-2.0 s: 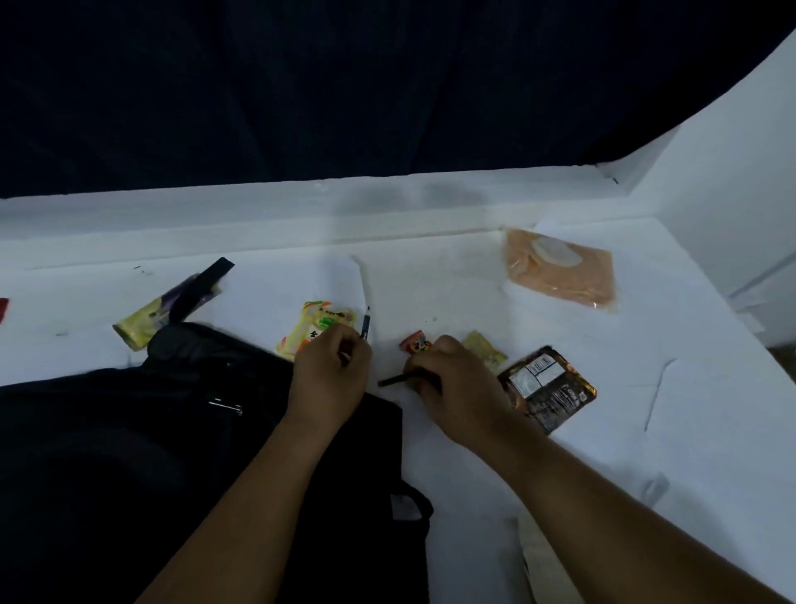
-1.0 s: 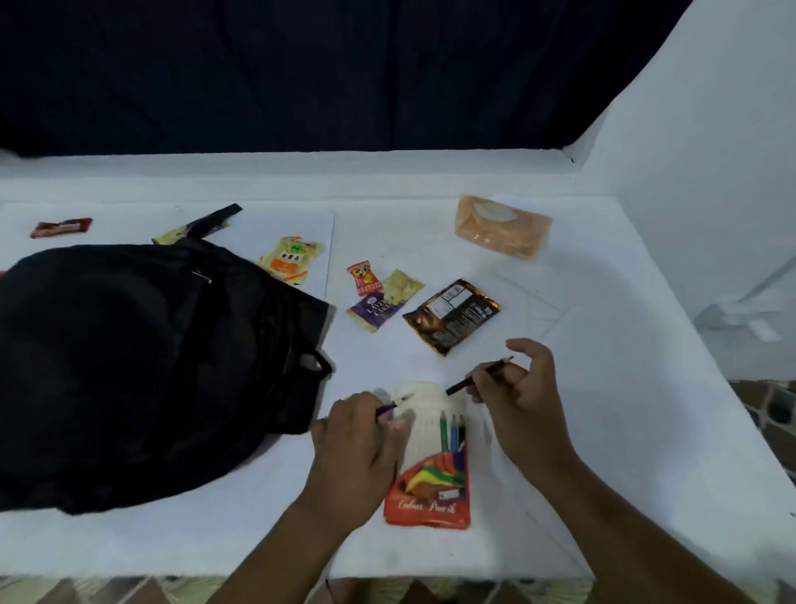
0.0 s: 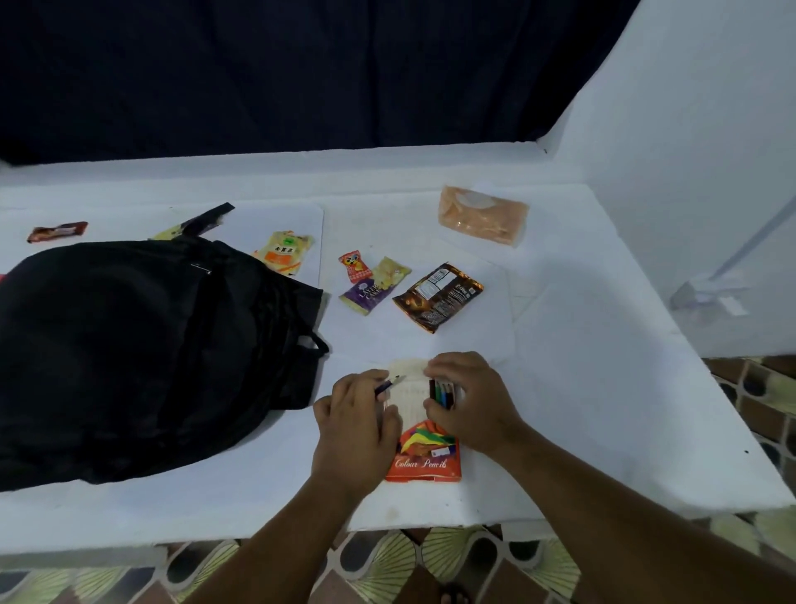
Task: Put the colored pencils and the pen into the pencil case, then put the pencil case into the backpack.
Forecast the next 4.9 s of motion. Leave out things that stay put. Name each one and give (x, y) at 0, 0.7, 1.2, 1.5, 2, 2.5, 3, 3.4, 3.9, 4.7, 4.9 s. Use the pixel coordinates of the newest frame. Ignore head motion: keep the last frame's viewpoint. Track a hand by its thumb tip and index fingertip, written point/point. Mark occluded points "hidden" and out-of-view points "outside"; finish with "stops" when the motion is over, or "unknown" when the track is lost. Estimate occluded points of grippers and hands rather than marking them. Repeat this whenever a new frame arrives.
black backpack: (137, 355) (137, 355) (137, 355) (137, 355) (137, 355) (137, 355) (137, 355) (137, 355) (111, 356) (27, 326) (54, 321)
dark pencil: (384, 386) (396, 395) (451, 362) (450, 373) (432, 387) (428, 399) stops
left hand: (389, 403)/(386, 380) (391, 404)/(392, 395) (392, 405)/(387, 373) (392, 406)/(387, 377) (394, 406)/(386, 377) (393, 403)/(389, 375) (403, 410)/(398, 380) (369, 383)/(368, 357) (227, 347)/(206, 350) outside outside
right hand: (423, 401)/(427, 369) (413, 399)/(416, 373) (470, 368)/(465, 370) (475, 354)/(471, 358) (430, 376)/(439, 354) (416, 410)/(421, 382) (407, 405)/(412, 376) (411, 375)/(411, 351) (322, 338)/(320, 317) (248, 319)/(249, 326) (238, 289)/(252, 281)

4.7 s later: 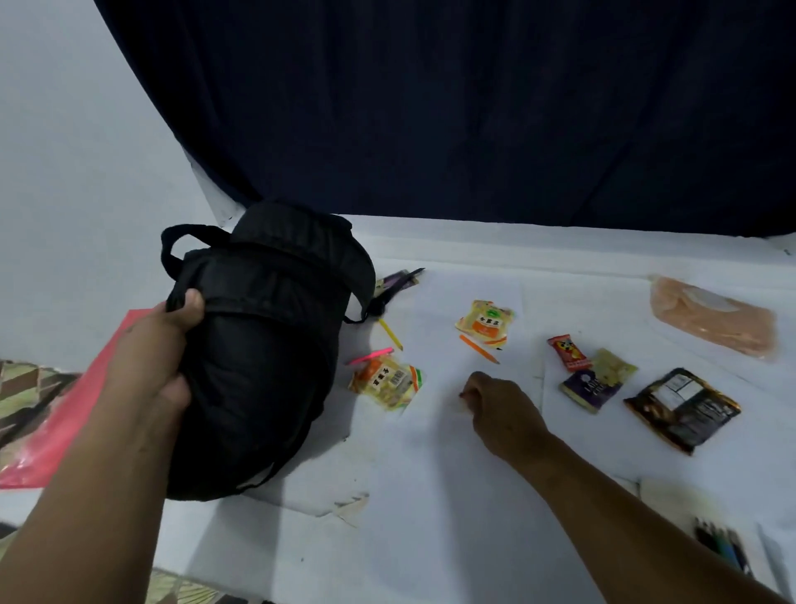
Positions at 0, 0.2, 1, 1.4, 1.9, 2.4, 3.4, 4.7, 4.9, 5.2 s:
black backpack: (261, 355) (277, 352) (300, 383) (348, 382) stops
orange pencil: (479, 349) (470, 343) (531, 380) (649, 470) (701, 515) (695, 545) (697, 553) stops
red pencil: hidden hidden (556, 389) (704, 464) outside (787, 536) (761, 514) (709, 555) stops
left hand: (202, 285)/(215, 280) (226, 295)/(239, 292) (472, 383)/(492, 328) (642, 466)/(637, 470) (721, 532)/(686, 533) (688, 541)/(681, 517) (655, 542)/(645, 493) (665, 544)/(644, 493) (669, 543)/(654, 495) (547, 469)/(531, 425)
right hand: (471, 393)/(468, 400) (465, 360)/(473, 353) (540, 389)/(534, 382) (659, 467)/(658, 449) outside/(795, 486) (777, 538)/(773, 529) (756, 505)/(750, 509) (704, 575)/(687, 504) (709, 565)/(697, 485) (682, 499)/(671, 443)

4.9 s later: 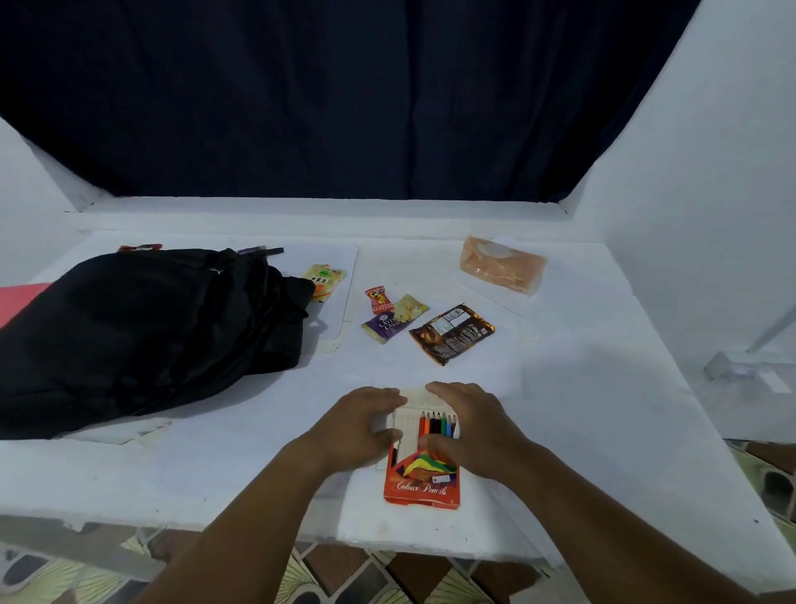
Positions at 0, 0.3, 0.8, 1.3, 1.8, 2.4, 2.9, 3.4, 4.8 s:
black backpack: (143, 336) (143, 336) (100, 332) (74, 329) (81, 332) (89, 332) (122, 337) (143, 334) (143, 334)
pink pencil: hidden hidden hidden (207, 309) (217, 304) (247, 297) (380, 335) (435, 413) (392, 409)
yellow pencil: hidden hidden hidden hidden hidden hidden (371, 337) (466, 419) (429, 394)
left hand: (400, 425)/(404, 395) (311, 381)/(300, 348) (153, 304)/(132, 277) (65, 298)/(37, 281) (72, 308)/(41, 286) (106, 311)/(82, 290) (282, 379)/(285, 349) (410, 440)/(406, 411) (399, 431)/(389, 416)
right hand: (416, 433)/(428, 381) (394, 386)/(397, 348) (255, 341)/(262, 315) (236, 329)/(236, 319) (220, 310)/(221, 312) (260, 302)/(254, 307) (389, 340)/(386, 348) (444, 417)/(444, 408) (428, 390)/(443, 361)

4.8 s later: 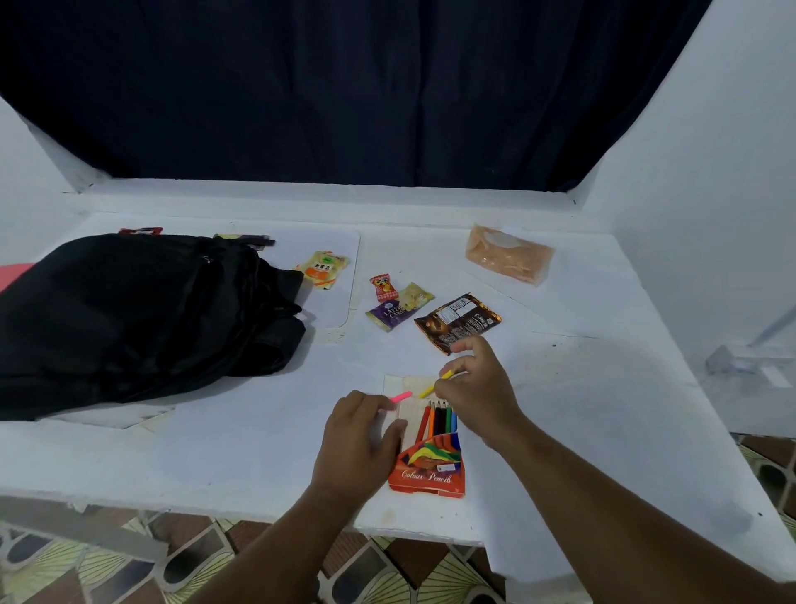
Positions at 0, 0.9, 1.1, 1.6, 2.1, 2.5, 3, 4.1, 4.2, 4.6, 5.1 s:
pink pencil: (398, 399) (388, 391) (390, 391) (401, 390) (403, 410) (419, 427) (426, 427) stops
yellow pencil: (437, 384) (421, 419) (429, 428) (429, 428) (429, 428) (429, 428) (429, 428) (429, 428) (429, 428) (429, 428) hidden
left hand: (405, 420)/(395, 405) (405, 423)/(389, 398) (405, 424)/(392, 402) (386, 398)/(397, 393) (392, 385)/(406, 394) (431, 406)/(430, 384) (433, 434)/(426, 406) (437, 440)/(422, 411) (436, 442)/(421, 413) (394, 387)/(399, 391) (237, 374)/(224, 345)
right hand: (434, 380)/(450, 351) (412, 422)/(421, 390) (423, 417)/(437, 383) (441, 440)/(444, 396) (441, 445)/(438, 406) (438, 446)/(439, 404) (440, 445)/(449, 393) (473, 449)/(471, 401) (483, 446)/(476, 404) (469, 419)/(463, 394) (324, 372)/(320, 346)

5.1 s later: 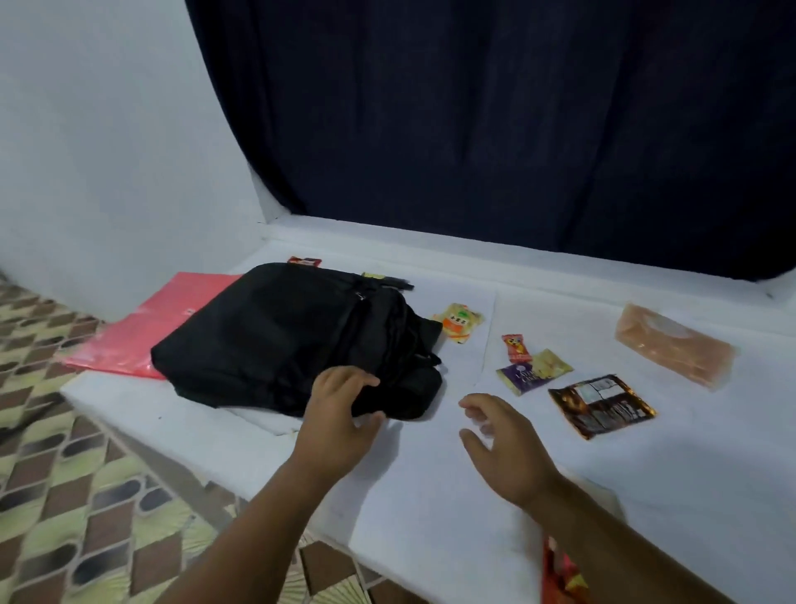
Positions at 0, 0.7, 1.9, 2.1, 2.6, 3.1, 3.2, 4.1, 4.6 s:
black backpack: (296, 339) (270, 325) (286, 326) (295, 338) (315, 348) (359, 335) (363, 334) (399, 324) (387, 330)
left hand: (385, 416)/(376, 384) (279, 305)/(274, 310) (290, 324)/(281, 308) (260, 315)/(260, 293) (196, 321)/(200, 333) (203, 328)/(204, 362) (205, 331)/(199, 365) (270, 312)/(245, 331) (240, 334)/(242, 339)
right hand: (461, 433)/(460, 405) (379, 387)/(399, 356) (360, 272)/(335, 282) (340, 268)/(342, 280) (297, 336)/(327, 315) (361, 314)/(374, 308) (366, 308)/(379, 302) (409, 305)/(422, 298) (398, 301)/(449, 293)

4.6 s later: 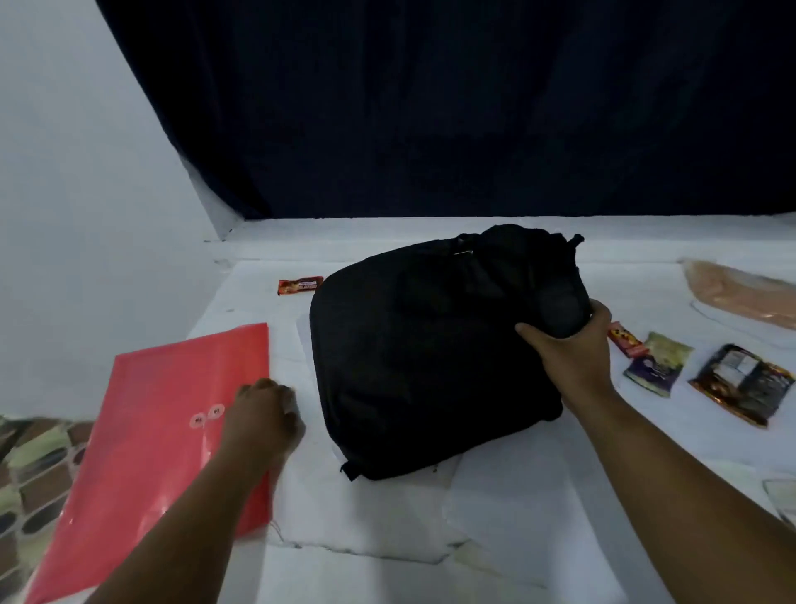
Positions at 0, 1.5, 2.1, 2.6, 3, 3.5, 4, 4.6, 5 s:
black backpack: (445, 349) (419, 335) stops
dark blue pencil: hidden (540, 423) outside outside outside outside hidden hidden hidden
left hand: (287, 420)/(290, 426) (494, 410)/(505, 397) outside outside outside (783, 511)/(752, 469) outside outside outside
right hand: (519, 326)/(575, 300) (583, 469)/(585, 450) outside outside outside outside outside outside outside

